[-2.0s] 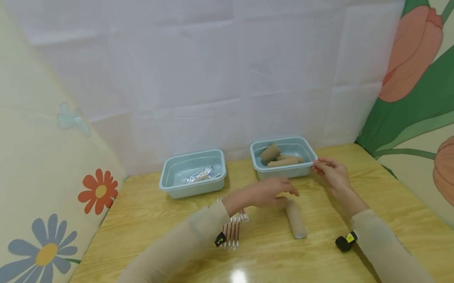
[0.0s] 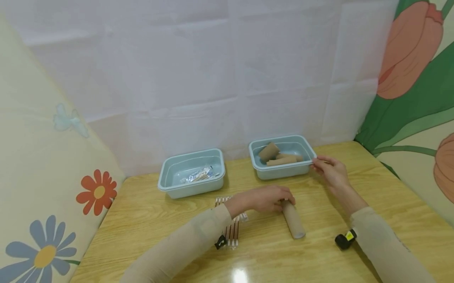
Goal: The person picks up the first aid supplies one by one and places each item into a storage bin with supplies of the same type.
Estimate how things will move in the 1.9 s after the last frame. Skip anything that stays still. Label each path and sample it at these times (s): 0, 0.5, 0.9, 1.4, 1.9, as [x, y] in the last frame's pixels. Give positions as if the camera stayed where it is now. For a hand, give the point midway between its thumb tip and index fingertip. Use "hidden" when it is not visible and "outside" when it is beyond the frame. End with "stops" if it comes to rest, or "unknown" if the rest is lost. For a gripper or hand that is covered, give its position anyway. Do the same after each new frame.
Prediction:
beige bandage roll: [293, 219] [295, 221] [296, 219] [297, 202] [300, 188]
left hand: [273, 205] [272, 207] [272, 204] [272, 190] [275, 180]

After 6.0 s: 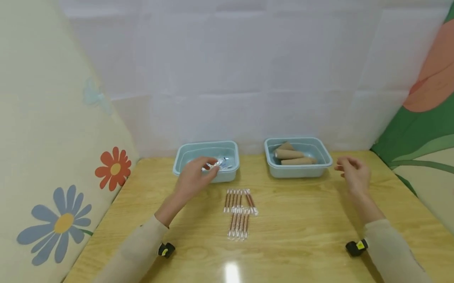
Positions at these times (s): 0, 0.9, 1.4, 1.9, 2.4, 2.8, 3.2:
narrow packet of iodine swabs: [251, 201] [251, 201] [251, 202] [255, 200] [255, 194] [246, 173] [236, 156]
left hand: [204, 164] [166, 154] [164, 158] stops
right hand: [323, 156] [251, 170] [234, 199] [236, 199] [235, 189] [223, 171] [215, 154]

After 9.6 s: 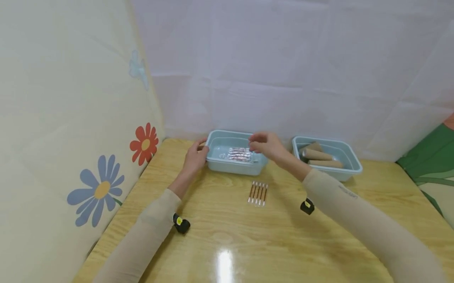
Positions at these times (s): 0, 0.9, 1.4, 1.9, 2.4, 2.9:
wide strip of iodine swabs: [258, 193] [258, 193] [258, 194] [256, 196] [248, 170] [244, 150]

